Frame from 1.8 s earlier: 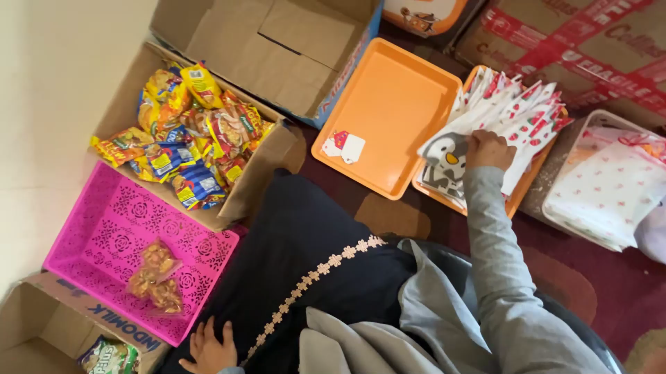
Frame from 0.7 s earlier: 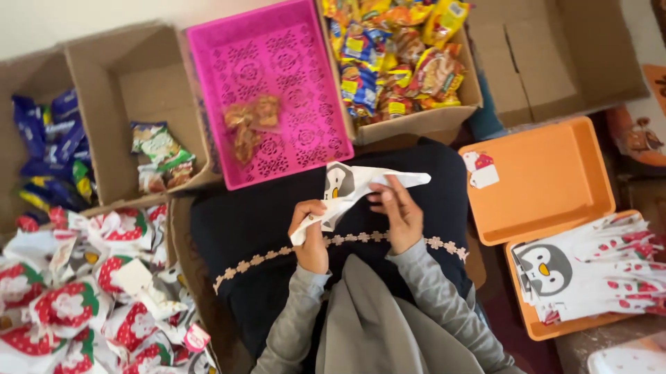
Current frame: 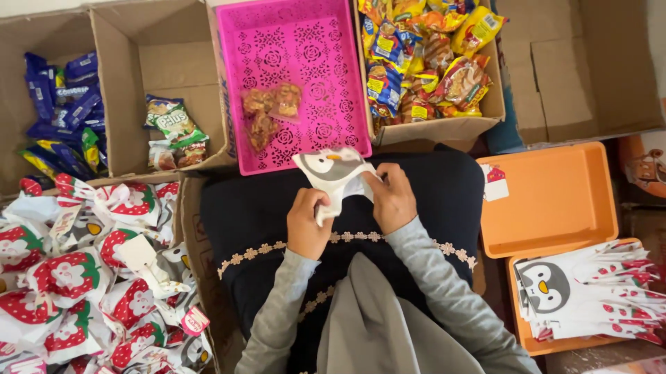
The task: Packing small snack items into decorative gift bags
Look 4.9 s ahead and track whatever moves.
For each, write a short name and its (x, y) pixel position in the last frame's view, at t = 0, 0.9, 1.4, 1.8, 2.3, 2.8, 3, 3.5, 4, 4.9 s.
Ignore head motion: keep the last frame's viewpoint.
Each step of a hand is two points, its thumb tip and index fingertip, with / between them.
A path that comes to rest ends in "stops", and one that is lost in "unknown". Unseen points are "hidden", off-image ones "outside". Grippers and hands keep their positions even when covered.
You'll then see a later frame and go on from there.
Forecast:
white penguin gift bag: (335, 177) (349, 186) (323, 199) (315, 186) (231, 183) (233, 176) (234, 177) (259, 182) (262, 196) (237, 203)
clear packet of brown snacks: (287, 101) (287, 101) (287, 101) (287, 101) (287, 101) (289, 101) (299, 143) (231, 229) (254, 224) (220, 207)
left hand: (329, 208)/(324, 205) (259, 189)/(263, 185) (306, 205)/(305, 211) (301, 208)/(302, 189) (237, 202)/(216, 186) (232, 193)/(221, 177) (231, 191)/(220, 177) (252, 198)/(236, 181) (268, 225)/(253, 195) (235, 218)/(229, 203)
right hand: (375, 179)/(365, 175) (389, 193)/(383, 189) (351, 217)/(345, 226) (329, 175)/(326, 175) (320, 162)/(306, 158) (298, 122)/(282, 112) (307, 150)/(301, 142) (264, 227)/(255, 217) (279, 215)/(273, 214) (260, 191)/(237, 195)

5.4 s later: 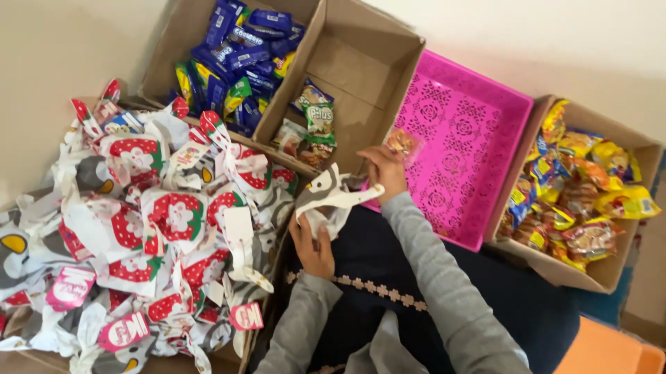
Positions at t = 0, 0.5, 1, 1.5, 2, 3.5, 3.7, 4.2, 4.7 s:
white penguin gift bag: (328, 199) (329, 195) (336, 203) (373, 293) (401, 295) (296, 137) (295, 135) (312, 143) (401, 286)
small green and white snack packets: (315, 152) (322, 156) (389, 169) (386, 279) (405, 300) (296, 136) (294, 134) (311, 144) (364, 217)
yellow and green snack bar: (237, 97) (237, 97) (237, 97) (237, 97) (237, 97) (241, 85) (248, 92) (256, 80) (407, 323)
left hand: (321, 230)/(301, 215) (324, 223)/(302, 206) (335, 224)/(313, 208) (383, 302)/(378, 257) (384, 306)/(399, 267) (246, 105)/(241, 82) (247, 112)/(239, 80) (236, 83)/(227, 64) (398, 314)/(402, 296)
right hand: (371, 161)/(357, 154) (331, 159)/(326, 156) (389, 178)/(411, 147) (398, 292)/(398, 272) (419, 305)/(411, 292) (312, 158)/(295, 146) (311, 155)/(292, 144) (335, 164)/(318, 149) (445, 319)/(407, 311)

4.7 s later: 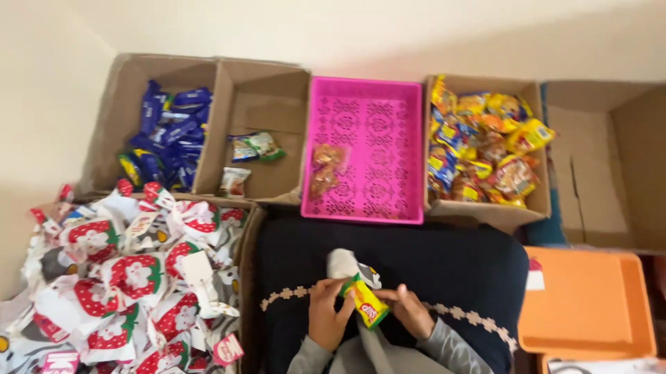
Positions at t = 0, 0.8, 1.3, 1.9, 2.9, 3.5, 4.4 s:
white penguin gift bag: (352, 270) (383, 294) (364, 290) (369, 281) (377, 283) (411, 309) (485, 339)
small green and white snack packets: (290, 219) (390, 290) hidden hidden hidden hidden hidden
yellow and green snack bar: (365, 300) (423, 279) (379, 283) (354, 286) hidden hidden hidden
left hand: (350, 293)/(352, 277) (388, 297)/(382, 271) (355, 276)/(350, 252) (356, 291)/(334, 252) (371, 288)/(372, 257) (400, 301)/(410, 273) (485, 314)/(482, 316)
right hand: (401, 286)/(370, 292) (433, 280)/(429, 267) (379, 290)/(384, 276) (352, 296)/(349, 292) (379, 291)/(377, 288) (416, 294)/(409, 298) (524, 282)/(546, 278)

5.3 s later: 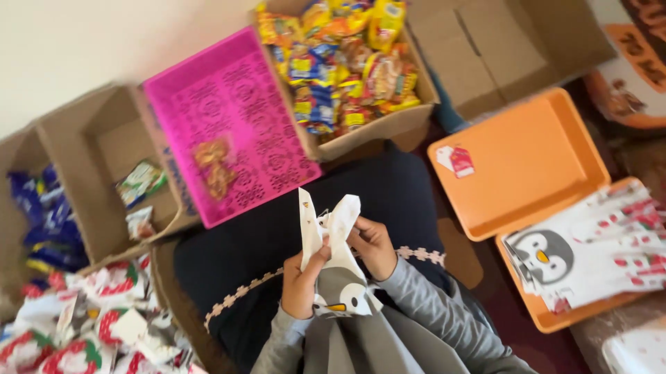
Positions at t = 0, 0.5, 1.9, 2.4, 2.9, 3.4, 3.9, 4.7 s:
white penguin gift bag: (338, 283) (290, 290) (282, 253) (291, 245) (291, 251) (301, 252) (303, 249) (286, 247)
white and blue gift tag: (352, 229) (319, 218) (282, 227) (287, 230) (292, 233) hidden hidden hidden
left hand: (325, 248)/(330, 238) (283, 263)/(285, 272) (274, 236)/(276, 231) (286, 236)/(280, 229) (288, 241)/(283, 239) (297, 239)/(294, 238) (295, 248)/(294, 240) (287, 242)/(278, 234)
right hand: (343, 229)/(334, 223) (317, 209)/(318, 202) (287, 227)/(278, 209) (293, 230)/(288, 209) (296, 235)/(297, 225) (301, 220)/(295, 218) (305, 216)/(304, 215) (284, 228)/(273, 230)

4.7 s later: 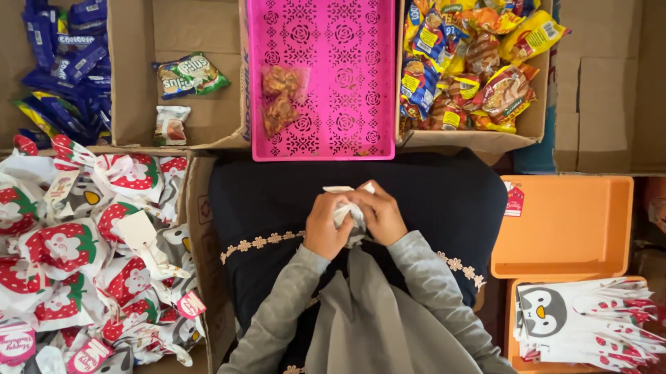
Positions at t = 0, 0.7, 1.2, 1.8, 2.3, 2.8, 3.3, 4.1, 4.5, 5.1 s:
white penguin gift bag: (350, 218) (352, 220) (353, 218) (116, 244) outside outside hidden hidden hidden hidden
white and blue gift tag: hidden (362, 188) (356, 183) (43, 234) outside outside hidden hidden hidden hidden
white penguin gift bag: (554, 312) (554, 312) (554, 312) (554, 312) (554, 312) (554, 312) (554, 312) (543, 315) (560, 301) (454, 198)
left hand: (350, 213)/(348, 202) (349, 213)/(341, 217) (360, 250)/(340, 224) (138, 235)/(121, 229) outside (8, 323)/outside (267, 198)/(225, 171) (286, 191)/(273, 176) (281, 198)/(268, 177) (423, 190)/(402, 147)
right hand: (355, 199)/(345, 196) (354, 207)/(350, 204) (376, 175)/(378, 167) (478, 154)/(489, 152) (492, 138)/(509, 148) (492, 146)/(506, 147) (471, 159)/(474, 157) (568, 327)/(578, 344) (587, 308)/(593, 317) (464, 227)/(448, 211)

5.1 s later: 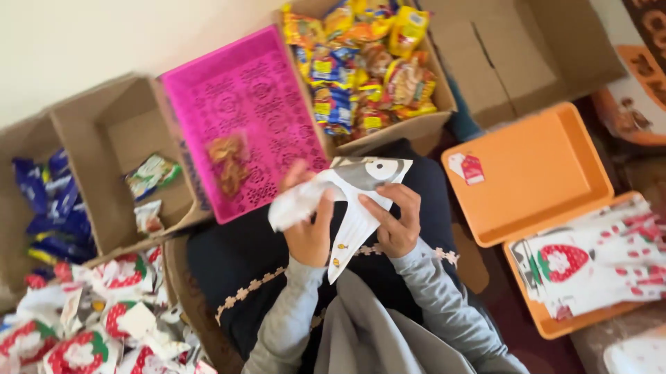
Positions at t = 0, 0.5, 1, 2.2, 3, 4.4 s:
white penguin gift bag: (359, 187) (309, 200) (282, 206) (239, 242) (198, 253) (201, 258)
left hand: (333, 191)/(299, 163) (313, 215)/(311, 207) (281, 218)/(287, 216) (193, 255)/(174, 254) (190, 287)/(181, 268) (243, 266)/(229, 238)
right hand: (377, 208)/(361, 200) (318, 221)/(320, 217) (325, 204)/(311, 205) (279, 215)/(276, 213) (249, 179)/(237, 172) (229, 255)/(235, 252)

